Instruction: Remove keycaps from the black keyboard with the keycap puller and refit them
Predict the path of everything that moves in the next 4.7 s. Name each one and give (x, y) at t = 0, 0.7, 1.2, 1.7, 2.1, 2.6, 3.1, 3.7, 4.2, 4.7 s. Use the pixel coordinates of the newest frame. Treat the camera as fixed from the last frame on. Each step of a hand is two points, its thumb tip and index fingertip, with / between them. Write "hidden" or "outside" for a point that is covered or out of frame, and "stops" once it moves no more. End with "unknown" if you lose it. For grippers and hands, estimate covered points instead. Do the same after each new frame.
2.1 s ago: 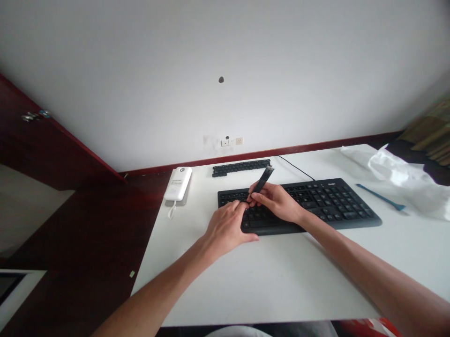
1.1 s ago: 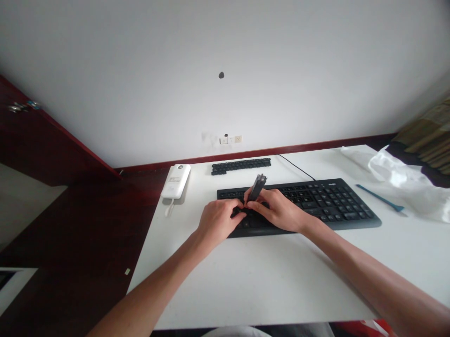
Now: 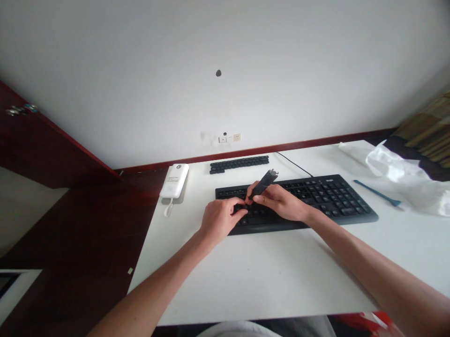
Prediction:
left hand: (246, 211)/(246, 204) (246, 209)/(244, 206) (245, 210)/(244, 202) (257, 219)/(254, 205) (257, 219)/(254, 205) (247, 208)/(248, 205) (244, 210)/(244, 206) (251, 214)/(254, 209) (250, 214)/(255, 210) (249, 213)/(253, 204)
right hand: (254, 199)/(248, 199) (256, 190)/(253, 190) (256, 190)/(253, 192) (256, 190)/(254, 193) (256, 190)/(254, 194) (255, 197)/(253, 199) (258, 204)/(251, 204) (261, 201)/(255, 202) (264, 199)/(256, 200) (260, 193)/(255, 194)

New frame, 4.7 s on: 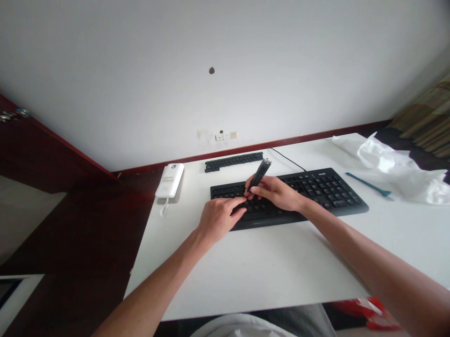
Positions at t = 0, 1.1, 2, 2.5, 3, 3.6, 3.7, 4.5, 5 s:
black keycap puller: (259, 175) (264, 169) (265, 167) (263, 169) (262, 169) (262, 170) (263, 169) (271, 163) (271, 162)
small black keycap: hidden hidden (230, 172) (226, 172) (221, 168) stops
left hand: (243, 209)/(247, 201) (242, 208)/(239, 198) (230, 175)/(227, 172) (228, 174)/(227, 171) (224, 171)/(223, 169) (222, 170)/(222, 168) (222, 170)/(221, 167) (242, 189)/(238, 187) (245, 204)/(243, 203)
right hand: (252, 189)/(248, 190) (253, 179)/(250, 179) (254, 177)/(252, 178) (253, 179)/(250, 180) (252, 180)/(249, 181) (252, 179)/(249, 181) (252, 179)/(249, 181) (258, 172)/(255, 174) (259, 172)/(256, 174)

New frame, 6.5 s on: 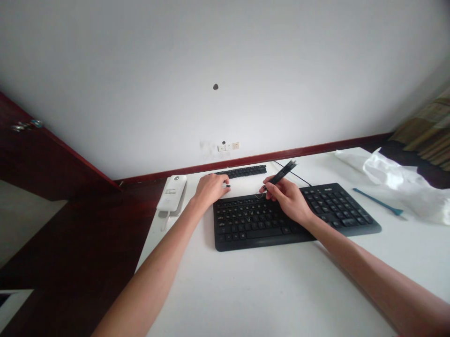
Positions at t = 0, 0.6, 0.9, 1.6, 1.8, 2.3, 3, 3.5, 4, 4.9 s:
black keycap puller: (281, 175) (280, 175) (280, 175) (279, 176) (278, 176) (278, 175) (276, 179) (270, 186) (268, 188) (269, 196)
left hand: (229, 189)/(227, 184) (231, 186)/(230, 186) (231, 185)/(231, 183) (229, 183)/(230, 173) (229, 183)/(230, 173) (229, 183)/(229, 173) (262, 228)/(251, 211) (268, 251)/(256, 217) stops
right hand: (267, 183)/(264, 183) (266, 183)/(264, 184) (265, 183)/(263, 184) (265, 184)/(263, 185) (264, 184)/(262, 185) (264, 184)/(262, 186) (263, 189)/(261, 190) (258, 200)/(258, 201) (258, 202)/(256, 205) (262, 212)/(256, 214)

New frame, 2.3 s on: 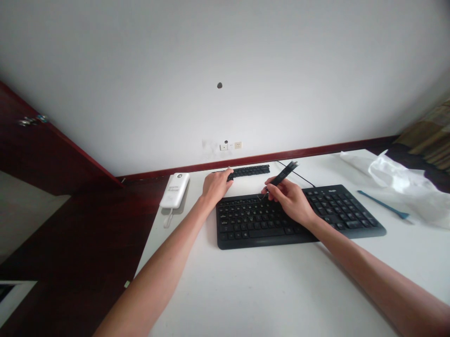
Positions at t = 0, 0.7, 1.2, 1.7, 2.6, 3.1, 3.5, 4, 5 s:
black keycap puller: (283, 175) (280, 179) (274, 185) (272, 187) (273, 195) (279, 193) (278, 184) (277, 184) (273, 196)
left hand: (231, 182)/(232, 172) (265, 227)/(254, 211) (270, 251)/(259, 217) (270, 249)/(260, 218) (267, 249)/(260, 218) (267, 248)/(261, 218) (267, 247)/(268, 221) (273, 248)/(267, 216) (272, 247)/(267, 220)
right hand: (268, 184)/(265, 185) (266, 189)/(265, 189) (262, 199)/(261, 200) (262, 202)/(260, 205) (266, 211)/(260, 213) (271, 210)/(262, 209) (269, 200)/(264, 202) (269, 200)/(265, 200) (270, 215)/(265, 213)

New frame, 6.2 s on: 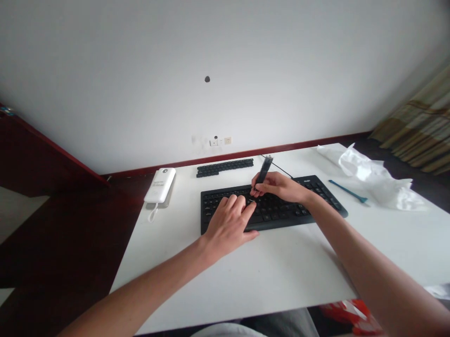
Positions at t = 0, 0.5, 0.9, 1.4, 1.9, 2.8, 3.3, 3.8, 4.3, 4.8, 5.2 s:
black keycap puller: (263, 172) (262, 174) (261, 175) (259, 184) (265, 181) (269, 172) (266, 173) (264, 174) (266, 184) (275, 179) (274, 171)
left hand: (257, 232)/(254, 205) (258, 232)/(253, 206) (259, 231)/(254, 205) (261, 232)/(256, 207) (260, 231)/(256, 207) (259, 230)/(258, 204) (260, 232)/(259, 205) (261, 231)/(259, 205) (262, 230)/(262, 206) stops
right hand: (256, 186)/(252, 188) (255, 190)/(252, 191) (255, 191)/(252, 192) (255, 201)/(252, 201) (260, 198)/(254, 199) (261, 186)/(257, 188) (260, 188)/(256, 189) (259, 190)/(256, 192) (261, 201)/(258, 201) (268, 196)/(261, 197) (267, 186)/(263, 187)

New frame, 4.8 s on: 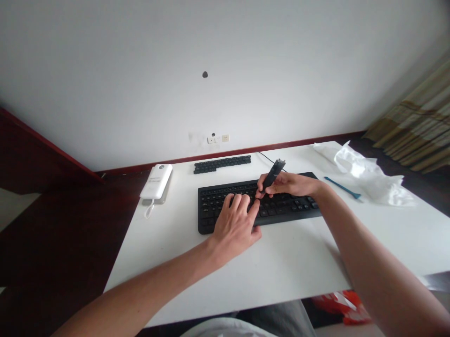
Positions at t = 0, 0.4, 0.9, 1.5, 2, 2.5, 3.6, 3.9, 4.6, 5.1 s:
black keycap puller: (272, 175) (272, 167) (269, 168) (270, 169) (270, 172) (274, 179) (260, 181) (285, 187) (272, 185) (289, 185)
left hand: (258, 225)/(259, 203) (259, 224)/(262, 201) (264, 227)/(263, 200) (264, 225)/(264, 200) stops
right hand: (265, 192)/(258, 193) (265, 182)/(260, 184) (265, 185)/(259, 185) (264, 187)/(259, 186) (265, 191)/(260, 192) (269, 199)/(262, 198) (255, 194)/(260, 199) (271, 198)/(266, 198) (259, 198)/(259, 198) (274, 197)/(268, 195)

